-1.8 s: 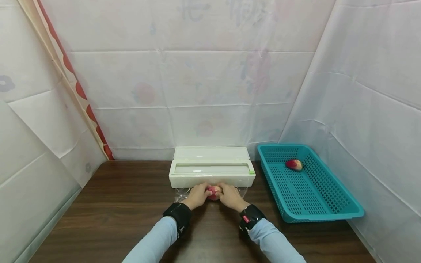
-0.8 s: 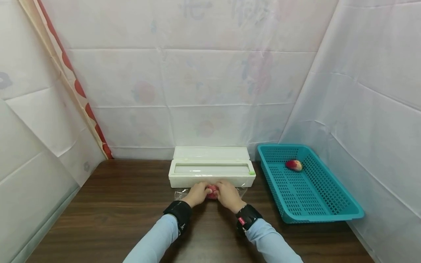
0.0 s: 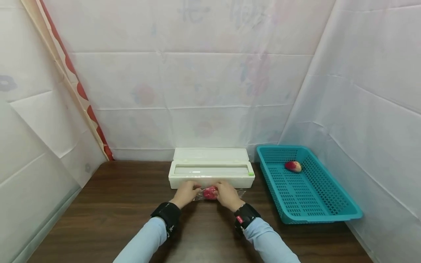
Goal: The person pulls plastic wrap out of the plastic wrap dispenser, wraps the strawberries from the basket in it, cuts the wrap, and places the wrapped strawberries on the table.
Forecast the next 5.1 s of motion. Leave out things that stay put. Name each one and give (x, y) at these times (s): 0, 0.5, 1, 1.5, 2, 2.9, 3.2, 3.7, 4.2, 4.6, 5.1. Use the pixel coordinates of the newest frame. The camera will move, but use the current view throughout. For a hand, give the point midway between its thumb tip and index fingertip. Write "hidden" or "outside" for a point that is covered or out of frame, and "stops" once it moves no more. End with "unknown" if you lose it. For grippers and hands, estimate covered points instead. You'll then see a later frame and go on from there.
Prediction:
clear plastic wrap sheet: (208, 194) (211, 194) (210, 195) (210, 195) (210, 196) (212, 191) (213, 189) (211, 183) stops
left hand: (197, 189) (206, 189) (205, 189) (204, 190) (205, 190) (217, 199) (219, 200) (231, 183) (246, 175) stops
right hand: (209, 191) (208, 190) (208, 190) (209, 187) (231, 175) (241, 179) stops

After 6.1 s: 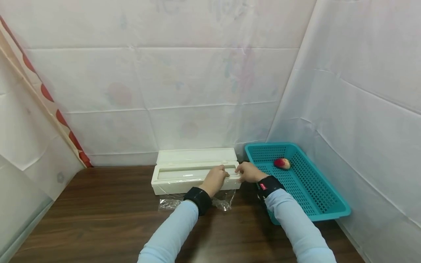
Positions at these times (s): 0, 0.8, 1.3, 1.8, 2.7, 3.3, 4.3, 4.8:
left hand: (221, 177) (221, 176) (221, 177) (216, 177) (199, 179) (196, 179) (175, 181) (164, 182)

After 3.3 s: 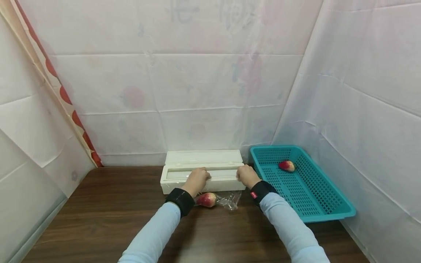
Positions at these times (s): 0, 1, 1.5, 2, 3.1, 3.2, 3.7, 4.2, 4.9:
red and cream strawberry: (207, 200) (207, 200) (207, 200) (207, 200) (206, 197) (207, 197) (210, 196) (212, 215) (211, 233)
clear plastic wrap sheet: (207, 199) (207, 199) (207, 199) (207, 199) (207, 202) (208, 202) (210, 200) (210, 214) (206, 233)
left hand: (203, 179) (183, 180) (172, 181) (164, 182) (195, 195) (200, 197) (202, 198) (205, 215) (205, 234)
right hand: (235, 180) (236, 180) (236, 180) (237, 180) (238, 179) (238, 179) (237, 181) (231, 178) (202, 223)

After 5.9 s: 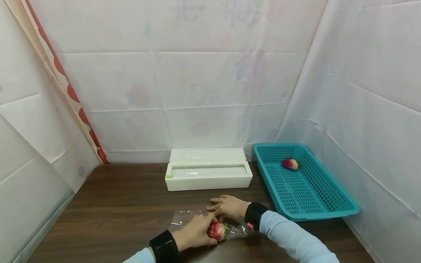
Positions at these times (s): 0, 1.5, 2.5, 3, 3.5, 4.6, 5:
red and cream strawberry: (216, 232) (212, 218) stops
clear plastic wrap sheet: (213, 227) (213, 218) stops
left hand: (212, 232) (207, 222) (206, 216) (207, 218) stops

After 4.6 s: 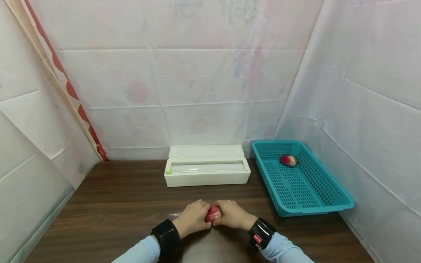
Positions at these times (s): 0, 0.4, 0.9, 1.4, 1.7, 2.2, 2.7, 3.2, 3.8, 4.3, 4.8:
red and cream strawberry: (213, 214) (214, 212) (215, 211) (214, 211) (212, 210) (207, 202) (218, 198) (212, 207) (209, 214) (209, 217) (200, 217)
clear plastic wrap sheet: (212, 214) (211, 213) (210, 212) (209, 212) (208, 210) (206, 202) (216, 198) (212, 207) (209, 214) stops
left hand: (205, 218) (206, 215) (193, 209) (183, 210) (184, 210) (197, 206) (189, 200) (195, 202) (196, 206) (204, 212) (197, 215)
right hand: (207, 217) (207, 214) (209, 214) (207, 214) (206, 212) (201, 205) (213, 200) (207, 208) (204, 215) (202, 218) (218, 211)

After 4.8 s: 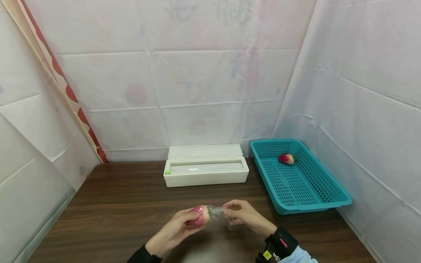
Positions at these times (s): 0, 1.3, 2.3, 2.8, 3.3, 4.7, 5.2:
red and cream strawberry: (199, 216) (201, 217) (204, 214) (211, 213) (211, 212) (198, 213) (198, 213)
clear plastic wrap sheet: (210, 214) (209, 213) (206, 212) (212, 211) (212, 211) (198, 212) (198, 211)
left hand: (196, 214) (198, 216) (200, 213) (203, 217) (203, 217) (194, 193) (194, 197)
right hand: (218, 210) (220, 198) (204, 210) (206, 207) (212, 201) (196, 213) (198, 220)

